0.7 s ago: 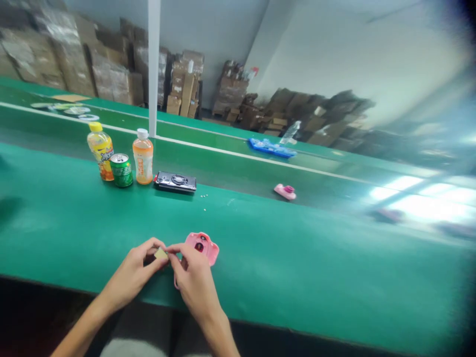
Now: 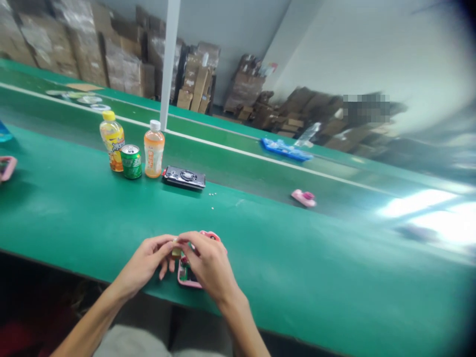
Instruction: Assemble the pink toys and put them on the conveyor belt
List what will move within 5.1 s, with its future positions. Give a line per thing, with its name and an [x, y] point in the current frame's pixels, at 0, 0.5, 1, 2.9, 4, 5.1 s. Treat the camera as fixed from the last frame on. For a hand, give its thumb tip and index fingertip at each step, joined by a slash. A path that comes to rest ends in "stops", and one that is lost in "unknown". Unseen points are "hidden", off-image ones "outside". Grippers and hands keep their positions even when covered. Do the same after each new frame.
pink toy camera: [193, 264] [193, 264] [193, 264] [188, 259] [188, 259] [183, 264]
left hand: [179, 240]/[185, 246] [176, 239]/[178, 246] [174, 235]/[174, 240] [185, 251]/[183, 246] [169, 255]/[176, 256] [163, 278]/[181, 258]
right hand: [180, 243]/[175, 243] [177, 236]/[174, 242] [213, 312]/[208, 306] unknown

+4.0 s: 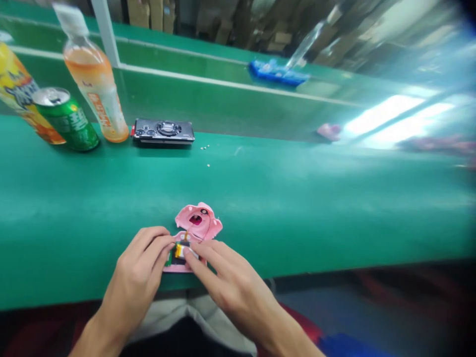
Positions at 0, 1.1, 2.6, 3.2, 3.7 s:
pink toy camera: [192, 238] [191, 241] [175, 250] [193, 206] [203, 215]
left hand: [167, 245]/[177, 242] [166, 270]/[184, 243] [127, 232]/[160, 189] [172, 206]/[184, 184] [196, 216]/[186, 198]
right hand: [197, 260]/[185, 254] [195, 263]/[184, 247] [175, 248]/[151, 240] [215, 224]/[205, 214] [219, 218]/[213, 207]

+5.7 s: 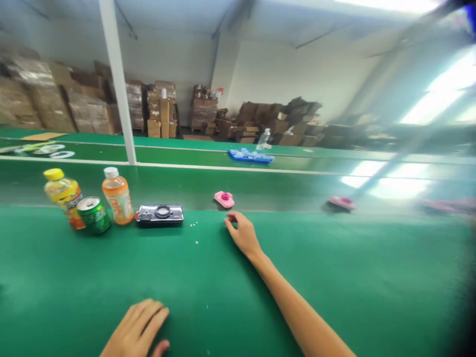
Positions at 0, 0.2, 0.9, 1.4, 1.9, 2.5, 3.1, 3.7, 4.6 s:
pink toy camera: hidden outside [48, 277] [138, 338] [142, 332] stops
left hand: [164, 343]/[167, 315] [157, 322]/[160, 290] [27, 271]/[27, 269] [147, 290]/[153, 280] [126, 342]/[133, 324] [120, 334]/[129, 325] [121, 330]/[127, 326] [119, 325]/[123, 311] [113, 328]/[118, 316]
right hand: [223, 219]/[223, 213] [220, 230]/[220, 220] [148, 273]/[142, 261] [158, 288]/[159, 280] [127, 340]/[120, 319] [132, 321]/[130, 334] [127, 329]/[126, 339] [121, 336]/[120, 337] [121, 314]/[115, 323]

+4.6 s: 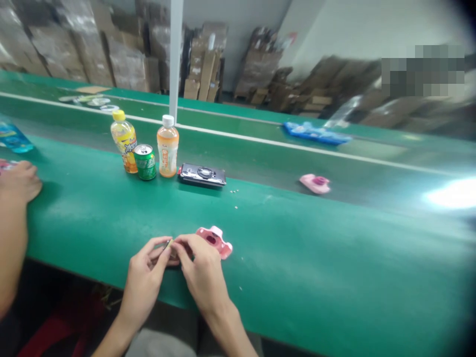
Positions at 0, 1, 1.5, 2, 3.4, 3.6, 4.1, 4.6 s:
pink toy camera: [210, 244] [210, 244] [210, 244] [209, 262] [210, 250] [208, 250] [208, 245] [212, 250]
left hand: [172, 245]/[171, 241] [167, 232]/[165, 243] [171, 245]/[176, 245] [201, 282]/[200, 273] [193, 278]/[205, 267] [190, 278]/[202, 266] [191, 278]/[201, 269] [194, 288]/[203, 270]
right hand: [177, 239]/[172, 243] [202, 302]/[195, 318] unknown

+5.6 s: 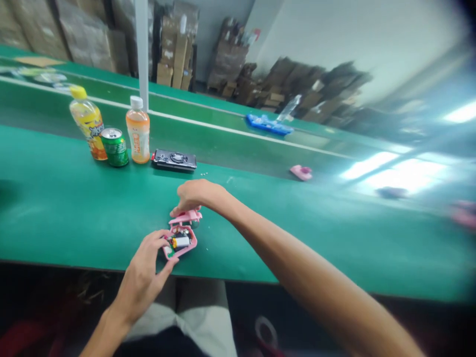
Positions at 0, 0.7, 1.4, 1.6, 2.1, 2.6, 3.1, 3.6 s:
pink toy camera: [182, 233] [181, 237] [197, 225] [200, 218] [199, 218] [193, 225] [233, 156] [262, 155]
left hand: [172, 256]/[171, 243] [166, 217]/[166, 200] [178, 211]/[178, 199] [178, 206]/[179, 195] [179, 210]/[182, 200] [180, 220]/[183, 210] [163, 242]/[162, 221] [166, 204]/[173, 205]
right hand: [165, 224]/[185, 215] [185, 216]/[172, 216] [186, 202]/[187, 193] [189, 217]/[193, 216] [198, 215]/[200, 215] [192, 231]/[195, 221] [233, 154]/[236, 155] [198, 206]/[203, 184]

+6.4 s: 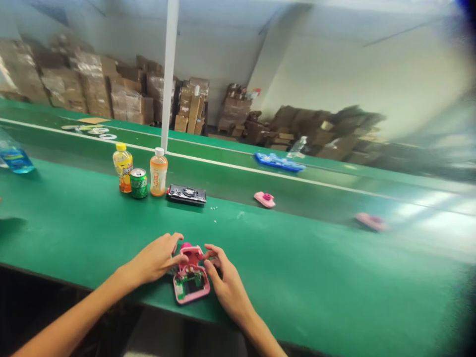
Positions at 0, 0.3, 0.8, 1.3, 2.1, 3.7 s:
pink toy camera: [191, 274] [195, 287] [196, 286] [187, 291] [187, 291] [191, 279]
left hand: [183, 255]/[184, 246] [162, 281]/[171, 261] [173, 267]/[170, 255] [172, 255]/[178, 256] [171, 250]/[178, 252] [182, 285]/[181, 278]
right hand: [207, 258]/[204, 248] [213, 278]/[214, 257] [202, 269]/[202, 249] [174, 256]/[172, 259] [178, 252]/[175, 254] unknown

